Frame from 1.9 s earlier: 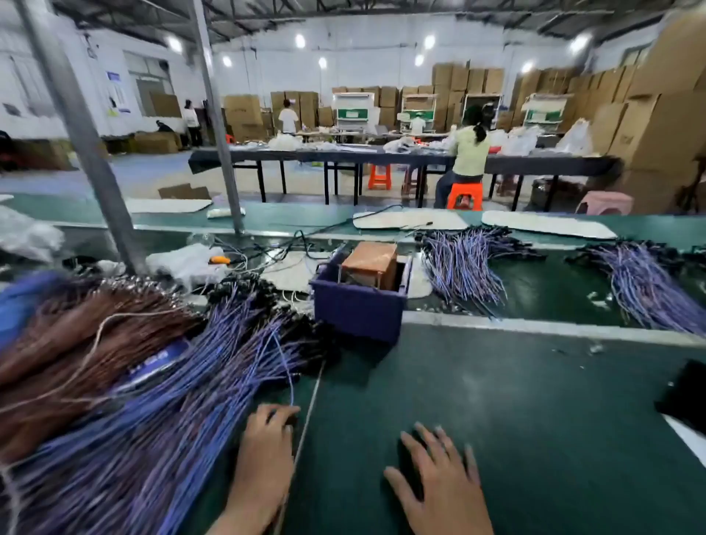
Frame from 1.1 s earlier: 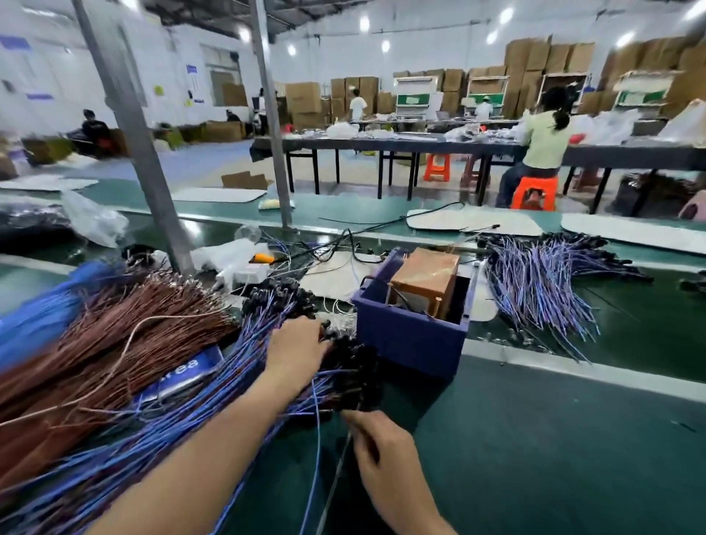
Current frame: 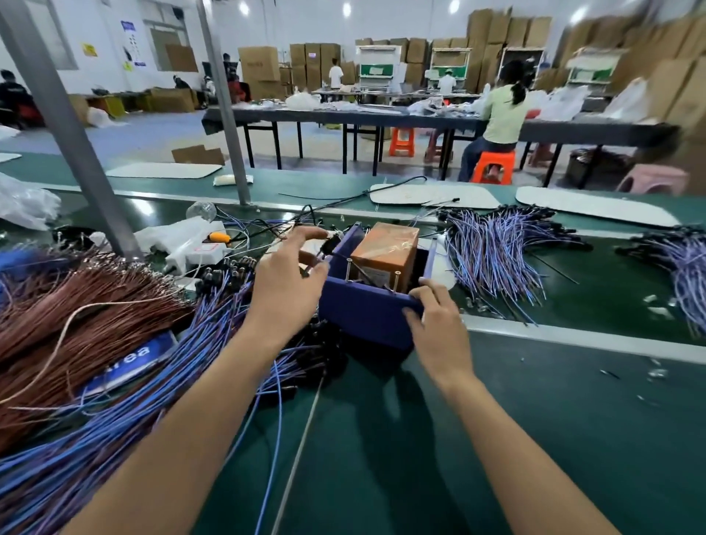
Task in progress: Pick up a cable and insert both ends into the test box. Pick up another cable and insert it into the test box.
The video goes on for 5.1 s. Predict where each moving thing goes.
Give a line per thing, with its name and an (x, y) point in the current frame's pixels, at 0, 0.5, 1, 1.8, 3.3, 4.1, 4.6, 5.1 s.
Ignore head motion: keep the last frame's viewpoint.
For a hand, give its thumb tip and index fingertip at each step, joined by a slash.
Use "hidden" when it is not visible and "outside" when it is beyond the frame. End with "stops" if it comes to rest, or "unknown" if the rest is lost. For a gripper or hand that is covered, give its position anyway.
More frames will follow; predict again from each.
purple test box with orange transformer: (377, 287) (408, 289) stops
blue and brown cable with lamp socket: (281, 296) (328, 294) (455, 372) (452, 421) (436, 390) (432, 381) (436, 387) (507, 470)
left hand: (322, 257)/(326, 229) (361, 267)/(362, 266) (321, 368)/(327, 383) (412, 327)/(418, 325) (385, 310)/(390, 315) (382, 306)/(385, 313) (389, 311)/(392, 316) (272, 373)/(275, 356)
right hand: (407, 309)/(411, 294) (476, 297)/(467, 271) (584, 347)/(579, 341) (415, 337)/(411, 335) (442, 321)/(438, 323) (440, 321)/(435, 322) (433, 324)/(430, 326) (387, 465)/(383, 480)

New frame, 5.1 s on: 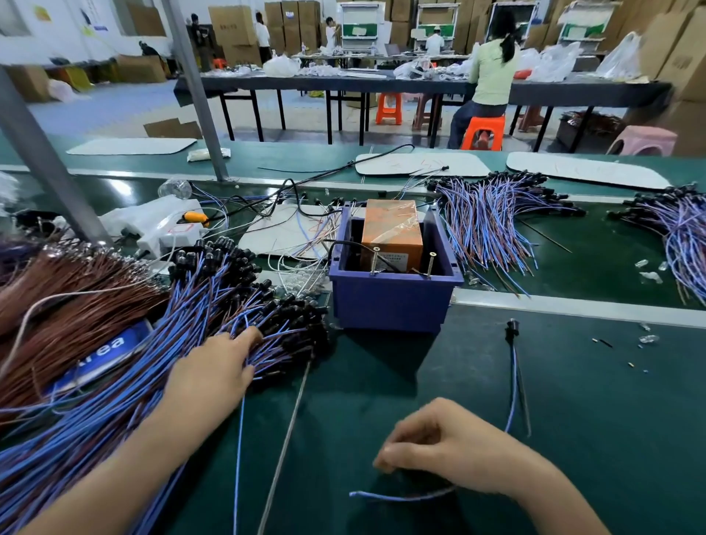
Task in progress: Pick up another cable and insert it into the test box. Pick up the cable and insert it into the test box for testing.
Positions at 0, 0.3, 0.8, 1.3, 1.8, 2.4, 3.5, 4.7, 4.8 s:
blue and brown cable with lamp socket: hidden hidden hidden (372, 378) (449, 396) (493, 351) (450, 360) (484, 414) (451, 461)
left hand: (256, 360)/(258, 342) (252, 320)/(241, 295) (224, 297)/(224, 290) (369, 382)/(381, 377) (346, 379)/(351, 388) (421, 313)/(433, 310) (378, 284)/(389, 286) (324, 348)/(343, 350) (275, 349)/(278, 320)
right hand: (377, 452)/(373, 466) (361, 423)/(348, 430) (376, 412)/(362, 418) (394, 338)/(367, 350) (497, 328)/(507, 349) (428, 303)/(418, 310) (433, 292)/(421, 304) (373, 400)/(378, 422) (362, 427)/(365, 438)

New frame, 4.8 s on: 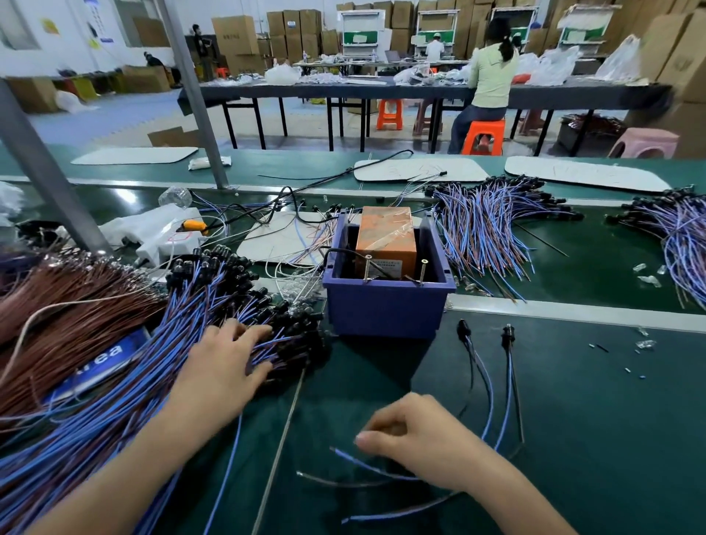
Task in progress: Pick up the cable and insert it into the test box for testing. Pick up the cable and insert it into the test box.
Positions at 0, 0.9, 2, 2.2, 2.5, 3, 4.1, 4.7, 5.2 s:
blue and brown cable with lamp socket: hidden (183, 367) (440, 409) (456, 399) (453, 387) (450, 383) (467, 469) stops
blue and brown cable with lamp socket: hidden hidden hidden hidden hidden hidden (163, 388) (355, 387) (424, 412)
left hand: (269, 356)/(273, 327) (250, 275)/(250, 274) (363, 329)/(365, 330) (388, 306)/(394, 305) (378, 289)/(387, 293) (373, 293)/(382, 295) (231, 309)/(237, 309) (325, 398)/(346, 387) (337, 384)/(344, 383)
right hand: (353, 434)/(357, 445) (366, 367)/(352, 379) (419, 321)/(430, 350) (383, 318)/(380, 318) (413, 311)/(408, 314) (418, 318)/(411, 319) (338, 380)/(335, 404) (426, 331)/(410, 333) (486, 333)/(499, 351)

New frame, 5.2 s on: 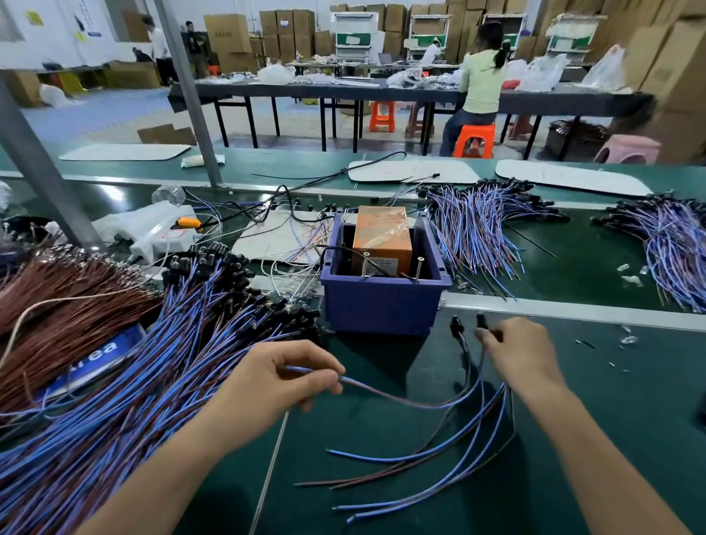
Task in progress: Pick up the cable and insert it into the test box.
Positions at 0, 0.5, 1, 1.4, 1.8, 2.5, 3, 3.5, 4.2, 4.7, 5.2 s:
blue and brown cable with lamp socket: (419, 405) (431, 395) (426, 394) (425, 393) (422, 394) (424, 399) (421, 441) stops
blue and brown cable with lamp socket: hidden hidden hidden hidden hidden hidden hidden (200, 369) (381, 367) (421, 413) (420, 409)
left hand: (336, 377)/(344, 376) (384, 310)/(386, 319) (369, 292)/(375, 308) (365, 295)/(372, 311) (362, 299)/(369, 316) (368, 300)/(374, 316) (269, 338)/(284, 332) (261, 321)/(262, 317) (282, 374)/(288, 379) (341, 355)/(348, 349) (387, 300)/(391, 295)
right hand: (478, 329)/(491, 347) (388, 321)/(379, 309) (430, 320)/(422, 307) (433, 322)/(425, 303) (424, 320)/(417, 303) (423, 319)/(415, 300) (355, 411)/(350, 420) (354, 384)/(338, 398) (470, 313)/(447, 315) (461, 332)/(479, 349) (380, 317)/(383, 311)

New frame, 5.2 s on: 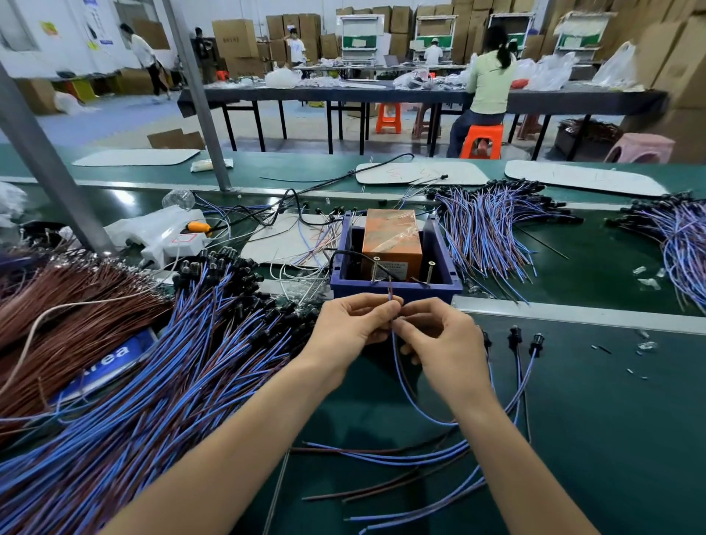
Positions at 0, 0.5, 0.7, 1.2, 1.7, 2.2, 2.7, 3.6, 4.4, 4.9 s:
blue and brown cable with lamp socket: (441, 454) (441, 454) (441, 454) (441, 454) (441, 454) (473, 467) (453, 474) stops
blue and brown cable with lamp socket: (430, 447) (430, 447) (430, 447) (430, 447) (430, 447) (467, 461) (444, 469) stops
blue and brown cable with lamp socket: (432, 417) (435, 412) (433, 409) (432, 406) (428, 451) (466, 454) (443, 475) stops
blue and brown cable with lamp socket: hidden hidden hidden hidden hidden hidden hidden (368, 410) (451, 409) (459, 425)
left hand: (398, 305)/(402, 300) (381, 300)/(381, 298) (379, 297)/(380, 297) (376, 296)/(378, 295) (340, 307)/(355, 313) (450, 466)/(481, 438) (284, 384)/(288, 350) (431, 358)/(444, 333) (342, 405)/(344, 401) (400, 330)/(403, 327)
right hand: (391, 322)/(394, 317) (423, 321)/(424, 313) (427, 323)/(427, 313) (426, 324)/(423, 312) (461, 342)/(459, 334) (504, 383)/(481, 366) (413, 395)/(407, 377) (477, 356)/(443, 353) (541, 352)/(550, 336) (399, 346)/(398, 341)

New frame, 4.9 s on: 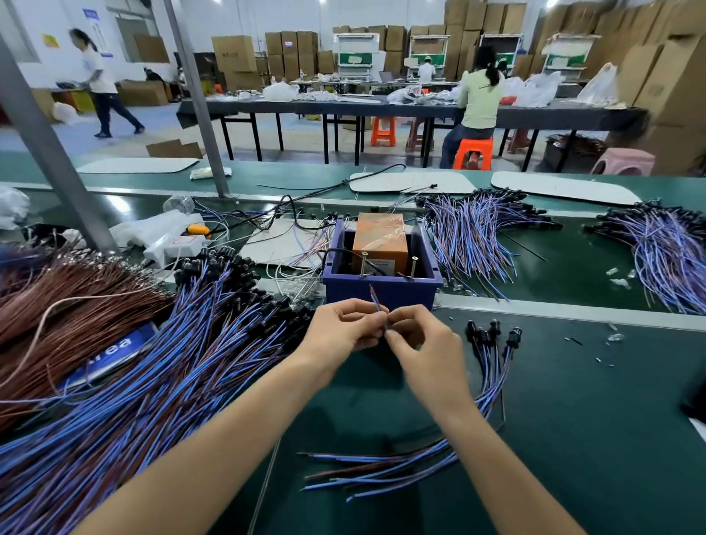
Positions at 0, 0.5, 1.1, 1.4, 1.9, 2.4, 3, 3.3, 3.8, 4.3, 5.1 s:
blue and brown cable with lamp socket: (436, 397) (423, 378) (420, 377) (422, 396) (419, 429) stops
blue and brown cable with lamp socket: hidden hidden hidden hidden hidden (322, 376) (406, 401) (409, 398) (414, 384) stops
left hand: (386, 318)/(388, 315) (374, 293)/(374, 295) (373, 290)/(375, 293) (377, 313)/(388, 318) (283, 351)/(292, 330) (350, 365)/(355, 359) (335, 377)/(340, 375) (365, 327)/(372, 323) (368, 296)/(378, 303) (364, 299)/(372, 305) (364, 305)/(375, 311)
right hand: (384, 331)/(383, 325) (416, 320)/(411, 313) (423, 318)/(419, 310) (385, 348)/(370, 340) (354, 390)/(341, 399) (400, 321)/(385, 332) (453, 314)/(471, 288) (367, 330)/(358, 317) (414, 320)/(411, 313) (423, 322)/(419, 316) (411, 327)/(405, 324)

